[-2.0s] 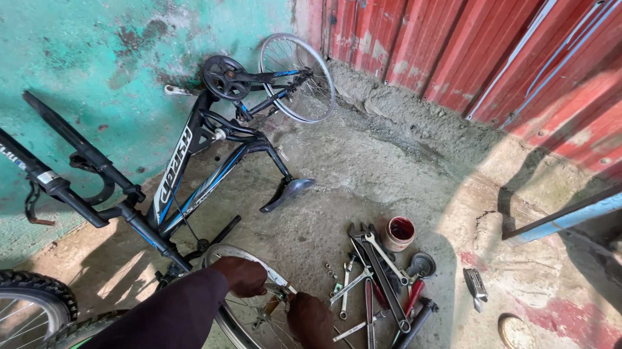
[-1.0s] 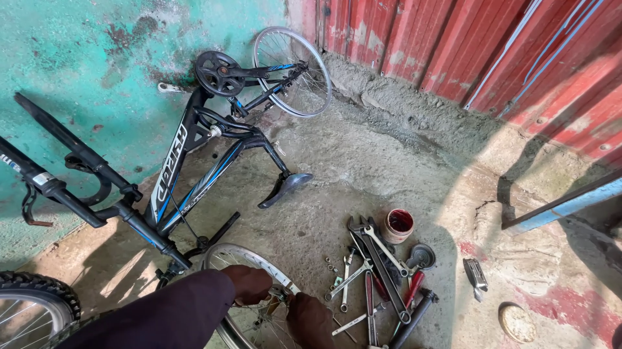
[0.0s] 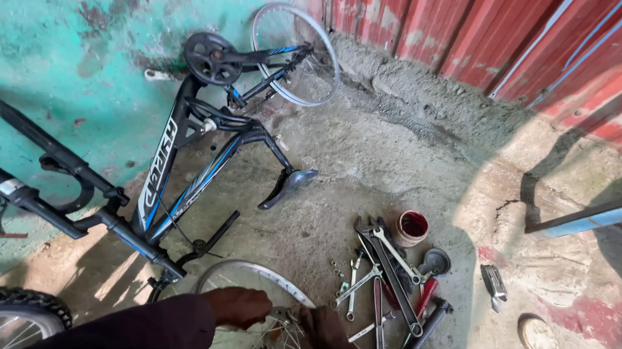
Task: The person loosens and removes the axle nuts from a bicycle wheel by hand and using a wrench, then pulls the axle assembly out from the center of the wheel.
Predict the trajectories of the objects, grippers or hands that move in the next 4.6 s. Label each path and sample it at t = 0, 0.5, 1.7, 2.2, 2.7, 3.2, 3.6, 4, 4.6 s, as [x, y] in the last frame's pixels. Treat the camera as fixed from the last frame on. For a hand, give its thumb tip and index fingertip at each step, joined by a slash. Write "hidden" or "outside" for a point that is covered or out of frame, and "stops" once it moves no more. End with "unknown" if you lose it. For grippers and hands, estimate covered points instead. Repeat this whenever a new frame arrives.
silver spoked bicycle wheel without tire: [267, 325] [264, 300] [273, 283] [284, 288] [289, 282] [270, 265] [279, 258] [280, 260] [284, 264]
adjustable wrench with blue handle: hidden hidden [264, 268] [275, 265] [268, 256] [266, 247] [267, 239] [268, 245] [271, 248]
small steel open-end spanner: hidden hidden [307, 245] [310, 248] [320, 241] [334, 240] [307, 254] [307, 251] [314, 251]
left hand: [255, 321]/[257, 319] [251, 296]/[249, 292] [262, 279]/[247, 281] [273, 278]/[261, 270] [270, 266]/[256, 262] [265, 256]/[250, 253] [273, 246]/[252, 248] [271, 254]/[254, 253] [271, 256]/[255, 254]
right hand: [302, 316]/[302, 308] [315, 279]/[322, 267] [288, 270]/[303, 250] [273, 274]/[298, 254] [283, 262]/[308, 247] [328, 251]/[331, 251] [311, 258]/[303, 268] [313, 252]/[298, 261] [316, 247]/[307, 265]

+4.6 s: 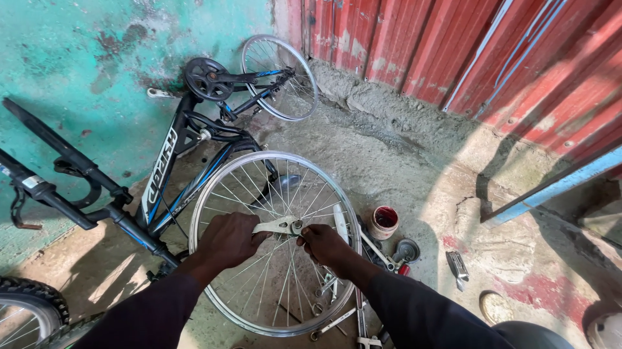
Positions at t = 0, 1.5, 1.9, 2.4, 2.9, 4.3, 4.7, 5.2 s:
silver spoked bicycle wheel without tire: [278, 242] [276, 249] [280, 251] [281, 255] [281, 257] [279, 253] [262, 273] [258, 278]
adjustable wrench with blue handle: [266, 227] [271, 232] [276, 233] [277, 237] [280, 238] [278, 240] [275, 263] [271, 264]
small steel open-end spanner: [303, 231] [305, 227] [302, 226] [306, 227] [307, 231] [309, 235] [292, 257] [288, 263]
left hand: [267, 233]/[251, 234] [274, 239]/[258, 238] [277, 240]/[263, 235] [277, 244]/[265, 238] [279, 243]/[264, 240] [279, 246]/[261, 245] [272, 263]/[260, 263] [258, 266]/[262, 263]
right hand: [305, 228]/[298, 244] [299, 235]/[309, 234] [302, 235]/[308, 233] [296, 236]/[309, 239] [297, 236]/[308, 243] [300, 238]/[312, 249] [287, 259]/[291, 267] [281, 262]/[287, 273]

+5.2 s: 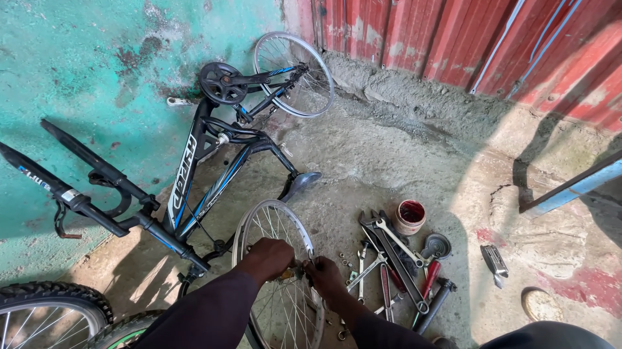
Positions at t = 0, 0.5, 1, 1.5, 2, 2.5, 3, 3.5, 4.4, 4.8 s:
small steel open-end spanner: [311, 263] [308, 265] [321, 252] [308, 258] [307, 263] [318, 256] [309, 258] [308, 261] [313, 263] [305, 261]
right hand: [304, 262]/[311, 273] [302, 259]/[316, 279] [316, 258]/[318, 266] [306, 272]/[300, 262] [303, 262]/[308, 278] [306, 267]/[309, 266] [304, 271]/[305, 267] [300, 272]/[305, 267] [303, 258]/[311, 279] [296, 275]/[299, 269]

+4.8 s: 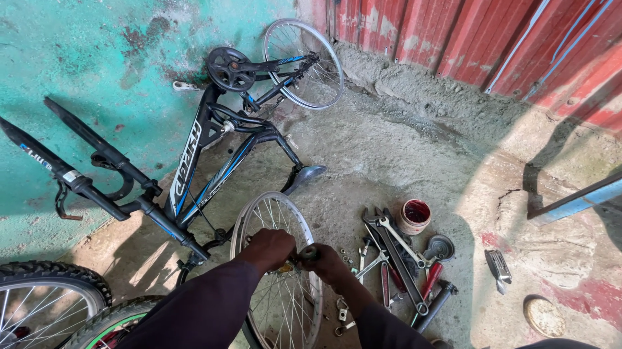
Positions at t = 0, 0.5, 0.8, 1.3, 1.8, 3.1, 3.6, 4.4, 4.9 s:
silver spoked bicycle wheel without tire: [280, 271] [285, 248] [298, 189] [270, 270] [273, 245] [327, 221] [334, 231] [332, 239] [323, 238]
adjustable wrench with blue handle: hidden [294, 230] [296, 199] [291, 218] [287, 234] [317, 196] [319, 208] [266, 217] [258, 217]
small steel open-end spanner: [308, 253] [320, 231] [330, 199] [300, 253] [308, 233] [351, 190] [356, 194] [352, 203] [348, 208]
left hand: [280, 256]/[286, 253] [287, 231]/[282, 231] [290, 205]/[289, 200] [269, 257]/[272, 248] [261, 234]/[267, 235] [308, 203]/[313, 191] [323, 215]/[329, 186] [323, 226]/[325, 204] [325, 231]/[323, 210]
right hand: [299, 266]/[302, 260] [307, 229]/[313, 243] [315, 196]/[321, 212] [292, 250]/[300, 264] [305, 245]/[303, 228] [341, 189]/[353, 207] [346, 192]/[358, 211] [338, 202]/[352, 220] [340, 216]/[353, 224]

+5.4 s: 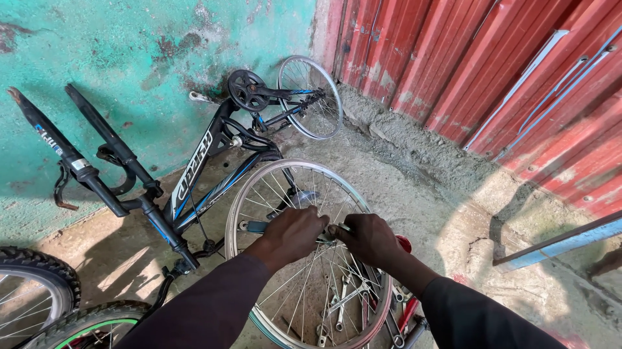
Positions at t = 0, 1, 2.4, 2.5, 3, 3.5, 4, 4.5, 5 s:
small steel open-end spanner: [340, 228] [340, 227] [347, 227] [348, 225] [440, 222] [480, 245] [431, 206] [338, 228] [330, 235]
left hand: [314, 243]/[317, 227] [311, 243]/[313, 230] [309, 246]/[312, 230] [300, 238]/[318, 225] [306, 244]/[311, 229] [305, 242]/[315, 224] [307, 244]/[318, 225] [303, 244]/[314, 232] [308, 249]/[317, 239]
right hand: [336, 231]/[350, 237] [334, 239]/[333, 229] [341, 236]/[346, 228] [348, 231]/[354, 235] [447, 197]/[440, 192] [482, 230]/[475, 222] [435, 191]/[423, 185] [331, 227]/[345, 244] [336, 246]/[329, 233]

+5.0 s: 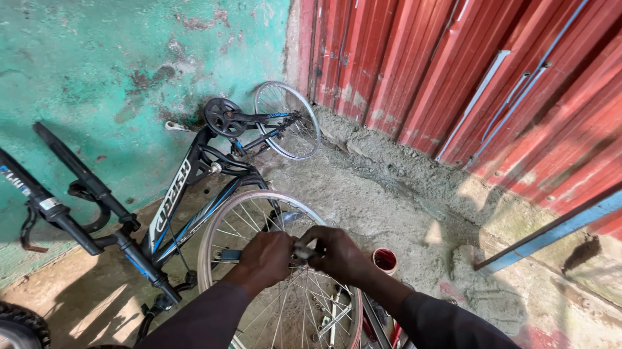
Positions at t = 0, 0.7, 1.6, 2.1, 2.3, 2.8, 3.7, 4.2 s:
small steel open-end spanner: [304, 251] [329, 229] [343, 237] [307, 253] [315, 254] [318, 255] [317, 242] [329, 237]
right hand: [312, 262]/[303, 250] [319, 233]/[319, 239] [333, 242]/[336, 254] [311, 267]/[307, 258] [316, 261]/[319, 259] [319, 267]/[317, 258] [309, 254]/[308, 254] [322, 245]/[316, 249]

